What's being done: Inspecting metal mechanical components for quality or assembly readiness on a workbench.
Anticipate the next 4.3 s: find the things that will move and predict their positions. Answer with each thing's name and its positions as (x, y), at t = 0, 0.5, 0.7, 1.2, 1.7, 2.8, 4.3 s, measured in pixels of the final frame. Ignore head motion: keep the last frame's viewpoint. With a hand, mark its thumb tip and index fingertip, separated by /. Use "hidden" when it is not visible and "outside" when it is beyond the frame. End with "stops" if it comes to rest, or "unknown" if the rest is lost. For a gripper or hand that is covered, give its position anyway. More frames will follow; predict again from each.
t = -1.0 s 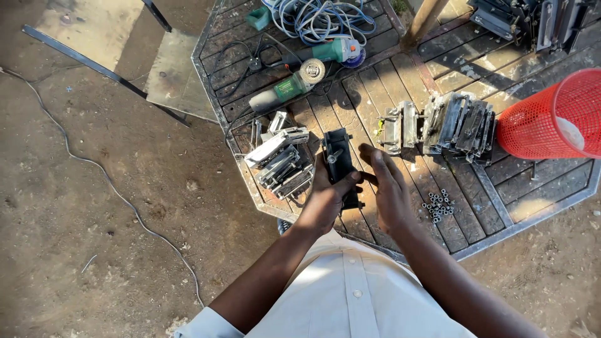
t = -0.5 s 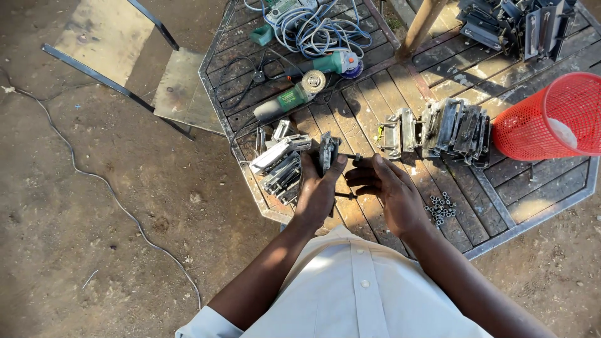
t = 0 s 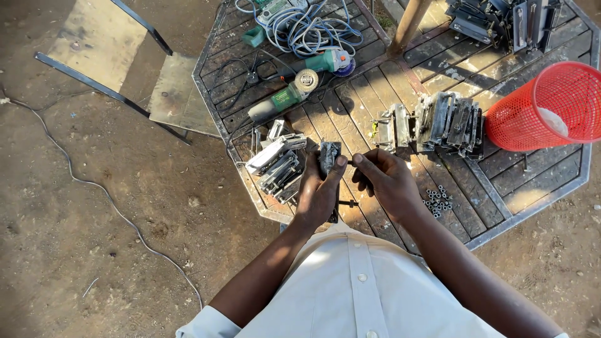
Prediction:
dark metal bracket with bolts: (330, 173) (328, 175) (329, 175) (328, 177) (318, 178) (292, 189) (323, 177)
left hand: (348, 154)/(332, 150) (346, 148)/(322, 143) (346, 154)/(324, 151) (348, 152)/(315, 151) (331, 159)/(319, 159) (305, 175)/(292, 181) (333, 152)/(318, 158)
right hand: (356, 158)/(354, 166) (351, 170)/(355, 156) (352, 171)/(353, 160) (354, 162)/(348, 167) (346, 171)/(343, 161) (318, 175)/(323, 166) (344, 169)/(348, 151)

